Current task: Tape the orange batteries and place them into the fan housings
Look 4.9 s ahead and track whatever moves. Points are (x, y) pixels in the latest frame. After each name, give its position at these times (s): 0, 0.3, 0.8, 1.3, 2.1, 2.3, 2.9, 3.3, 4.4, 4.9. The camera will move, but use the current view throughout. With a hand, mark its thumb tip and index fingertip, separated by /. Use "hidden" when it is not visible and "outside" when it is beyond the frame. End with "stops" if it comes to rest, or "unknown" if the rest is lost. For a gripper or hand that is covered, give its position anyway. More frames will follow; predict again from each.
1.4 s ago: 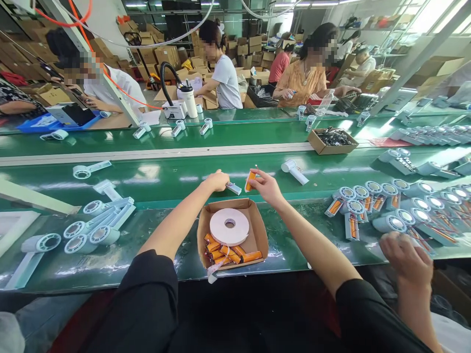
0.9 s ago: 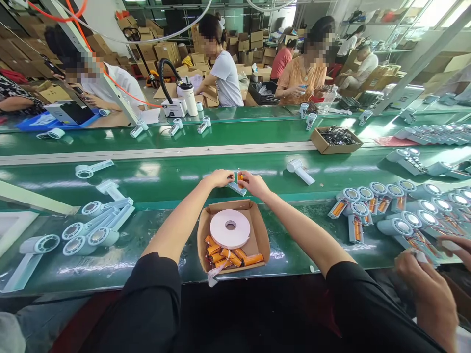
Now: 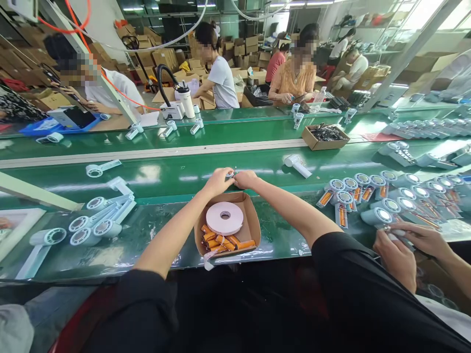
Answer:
white tape roll: (224, 218) (229, 220) (203, 208) (153, 218) (186, 227) (190, 226) (193, 227) (196, 221) (206, 222) (230, 221)
light blue fan housing: (233, 176) (245, 174) (241, 178) stops
orange battery: hidden hidden hidden hidden hidden hidden (224, 214) (225, 201) (242, 206) (264, 203)
left hand: (234, 183)/(236, 177) (222, 239)/(230, 223) (204, 229)/(204, 208) unknown
right hand: (232, 187)/(234, 180) (250, 176)/(248, 173) (218, 260)/(216, 256) (200, 283)/(215, 284) (219, 223)/(220, 221) (218, 216)/(213, 211) (227, 220)/(227, 215) (223, 211)/(222, 205) (235, 211)/(239, 201) (266, 197)/(272, 195)

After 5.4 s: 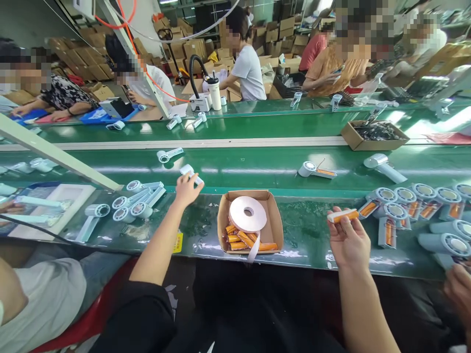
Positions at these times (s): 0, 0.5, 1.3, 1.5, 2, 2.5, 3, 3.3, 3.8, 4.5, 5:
white tape roll: (247, 214) (247, 214) (247, 214) (247, 214) (247, 214) (247, 214) (247, 214) (247, 214) (247, 214) (247, 214) (248, 225)
light blue fan housing: (191, 175) (200, 168) (265, 180) (267, 180) (272, 180) (277, 182) (280, 181) (280, 180) (284, 181) (288, 184) (285, 173)
orange battery: (344, 216) (370, 226) (296, 180) (287, 174) (279, 175) (283, 177) (283, 177) (281, 176) (288, 183) (290, 185) (294, 174)
left hand: (207, 184)/(201, 178) (208, 165)/(206, 162) (254, 180)/(260, 181) (254, 180)/(258, 183) (264, 185)/(262, 181) (268, 185)/(267, 181) (274, 179)/(272, 175) (279, 177)/(276, 172) (284, 176)/(281, 172) (288, 178)/(288, 172) (245, 240)/(248, 225)
right hand: (341, 216)/(343, 213) (365, 227)/(364, 223) (290, 181)/(293, 175) (280, 176)/(282, 170) (272, 181)/(270, 174) (276, 183)/(274, 179) (278, 184)/(275, 177) (277, 185)/(274, 179) (288, 183)/(282, 182) (287, 185)/(289, 186) (287, 172)/(290, 164)

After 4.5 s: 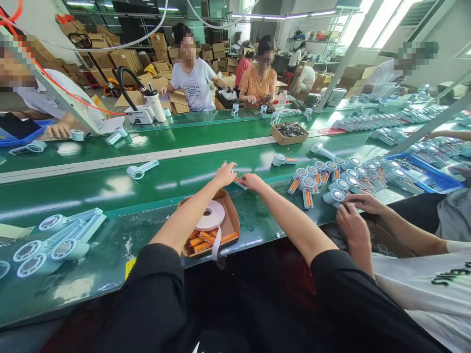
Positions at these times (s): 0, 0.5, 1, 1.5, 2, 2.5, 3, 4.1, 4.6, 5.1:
white tape roll: (209, 215) (209, 226) (175, 219) (161, 225) (186, 231) (191, 235) (189, 223) (210, 229) (206, 226) (206, 226)
light blue fan housing: (237, 180) (233, 172) (249, 163) stops
light blue fan housing: (141, 170) (141, 170) (141, 170) (141, 170) (141, 170) (141, 170) (141, 170) (141, 170) (170, 164) (206, 173)
orange battery: (240, 181) (240, 171) (256, 160) stops
orange battery: hidden hidden hidden (212, 226) (214, 199) (203, 211) (223, 198) (259, 166) (260, 203) (238, 187)
left hand: (238, 176)/(238, 171) (209, 241)/(210, 227) (188, 238)/(177, 222) (176, 243)/(164, 228) (185, 255)/(189, 235) (189, 258)/(197, 237) (198, 245)/(200, 224) (214, 262)/(218, 237) (193, 176)/(191, 170) (202, 182)/(203, 177)
right hand: (240, 183)/(242, 183) (237, 171)/(238, 165) (205, 262)/(216, 269) (212, 232)/(209, 225) (217, 205)/(220, 199) (213, 223)/(214, 216) (218, 201)/(219, 193) (260, 165)/(265, 156) (260, 202)/(270, 204) unknown

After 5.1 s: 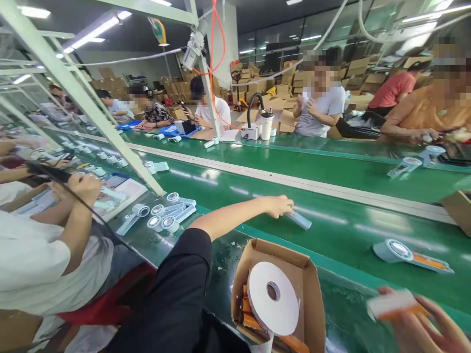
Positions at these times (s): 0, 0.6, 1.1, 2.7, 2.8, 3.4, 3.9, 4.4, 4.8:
white tape roll: (273, 297) (273, 297) (273, 297) (273, 297) (273, 297) (273, 297) (268, 297) (206, 254) (223, 266)
light blue fan housing: (294, 216) (296, 221) (303, 224) hidden hidden (316, 213) (355, 221) stops
orange battery: (346, 278) (314, 219) (313, 220) hidden hidden hidden (379, 269) stops
orange battery: hidden hidden hidden hidden hidden hidden hidden (278, 328) (290, 323)
left hand: (280, 214)/(283, 209) (318, 233)/(320, 226) (296, 221)/(297, 223) (316, 216)/(314, 208) unknown

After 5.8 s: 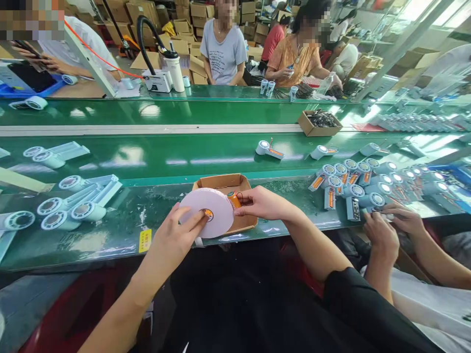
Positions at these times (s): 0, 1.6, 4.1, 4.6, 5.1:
white tape roll: (207, 213) (232, 193) (219, 188) (165, 200) (168, 212)
light blue fan housing: (94, 205) hidden (267, 153) stops
orange battery: (235, 202) (274, 157) stops
right hand: (230, 215)/(234, 212) (275, 157)/(274, 149) (261, 201)/(254, 198) (209, 263)/(207, 256) (212, 213)/(211, 212)

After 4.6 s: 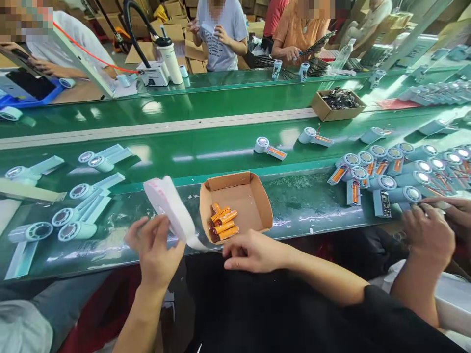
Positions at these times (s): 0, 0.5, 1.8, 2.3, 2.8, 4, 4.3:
white tape roll: (169, 209) (174, 220) (218, 227) (234, 215) stops
light blue fan housing: (94, 187) (94, 187) (94, 187) (94, 187) hidden (231, 154) (239, 155)
orange battery: hidden (217, 215) (254, 205) (292, 197) (323, 198) (260, 164) (247, 157)
left hand: (180, 228)/(178, 220) (190, 241)/(178, 229) (232, 244)/(229, 229) (178, 183)/(178, 178) unknown
right hand: (221, 276)/(219, 265) (220, 216)/(220, 214) (259, 196)/(260, 192) (294, 194)/(302, 185) (321, 195)/(334, 192) (233, 160)/(234, 159) (270, 186)/(264, 183)

